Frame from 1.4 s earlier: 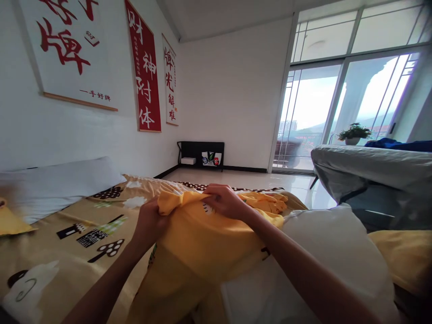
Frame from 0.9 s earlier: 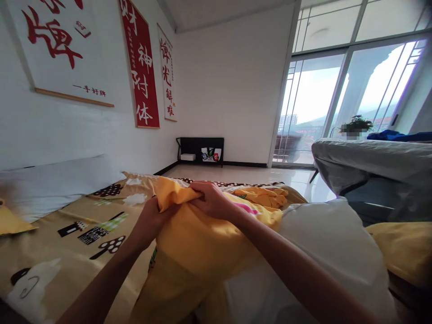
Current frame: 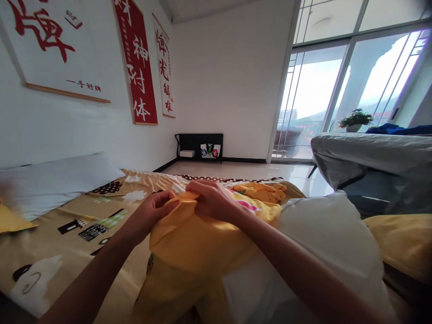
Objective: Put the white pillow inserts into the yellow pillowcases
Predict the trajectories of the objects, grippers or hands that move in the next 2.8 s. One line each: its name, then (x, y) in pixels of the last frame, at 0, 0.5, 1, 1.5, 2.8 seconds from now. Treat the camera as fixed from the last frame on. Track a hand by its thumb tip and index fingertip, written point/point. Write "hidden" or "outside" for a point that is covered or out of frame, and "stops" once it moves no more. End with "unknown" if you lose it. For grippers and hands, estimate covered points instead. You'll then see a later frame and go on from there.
white pillow insert: (311, 255) (308, 252) (307, 246) (304, 247) (301, 253)
left hand: (180, 210)/(176, 208) (172, 195)/(171, 197) (175, 194)/(176, 198) unknown
right hand: (191, 199)/(189, 198) (207, 185)/(210, 188) (187, 214)/(189, 220) (199, 214)/(201, 221) (189, 203)/(194, 212)

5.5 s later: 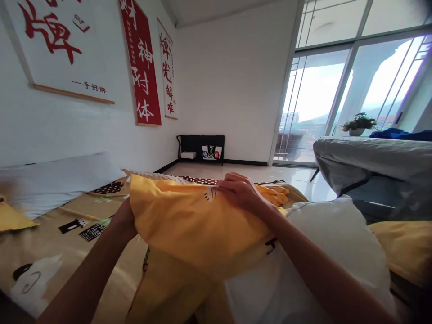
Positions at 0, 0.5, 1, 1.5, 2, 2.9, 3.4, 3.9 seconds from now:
yellow rabbit-print pillowcase: (199, 236) (197, 242) (195, 240) (194, 239) (197, 244) (194, 229) (185, 221) (178, 207)
white pillow insert: (314, 261) (311, 262) (307, 258) (309, 259) (311, 263) (315, 262) (287, 255) (246, 236)
right hand: (217, 187)/(216, 190) (189, 205)/(183, 199) (177, 207)/(188, 200) (163, 198)/(174, 201) (170, 192)/(179, 197) (227, 176)/(237, 184) (249, 183)/(245, 187) (252, 190)/(250, 189)

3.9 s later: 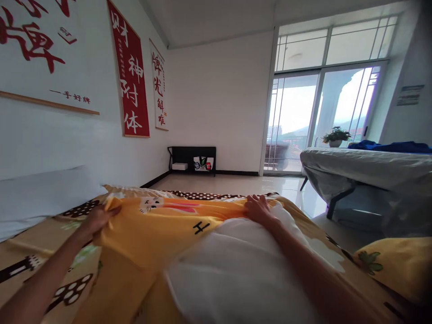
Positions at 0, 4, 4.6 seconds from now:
yellow rabbit-print pillowcase: (162, 234) (223, 210) (245, 240)
white pillow insert: (243, 268) (221, 274) (224, 314)
right hand: (247, 208)/(245, 207) (224, 276)/(225, 276) (242, 292)/(232, 280)

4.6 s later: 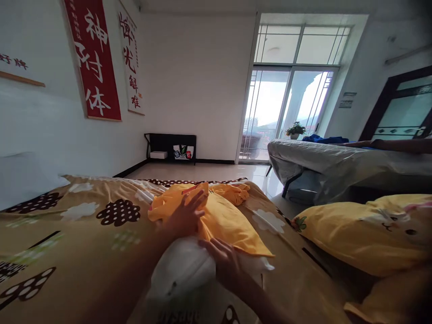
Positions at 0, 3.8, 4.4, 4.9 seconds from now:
yellow rabbit-print pillowcase: (211, 216) (186, 208) stops
white pillow insert: (189, 274) (193, 249) (190, 252) (191, 248)
left hand: (198, 221)/(204, 217) (178, 242)/(187, 242) (198, 230)/(193, 241) (190, 217)/(188, 228)

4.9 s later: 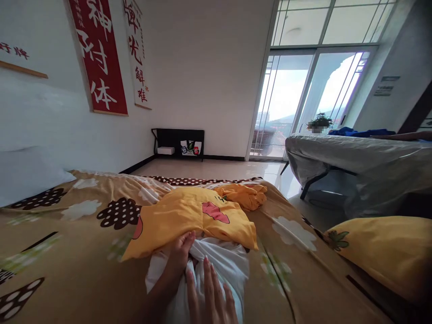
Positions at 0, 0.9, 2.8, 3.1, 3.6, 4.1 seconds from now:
yellow rabbit-print pillowcase: (192, 219) (196, 213) (191, 230) (180, 227) (182, 244) (180, 251)
white pillow insert: (199, 277) (196, 272) hidden (186, 309) (206, 288) outside
left hand: (198, 231)/(194, 244) (174, 237)/(181, 221) (166, 304)/(165, 286) (157, 265)/(156, 264) outside (184, 300)/(191, 266)
right hand: (194, 293)/(187, 271) (209, 286)/(188, 269) unknown

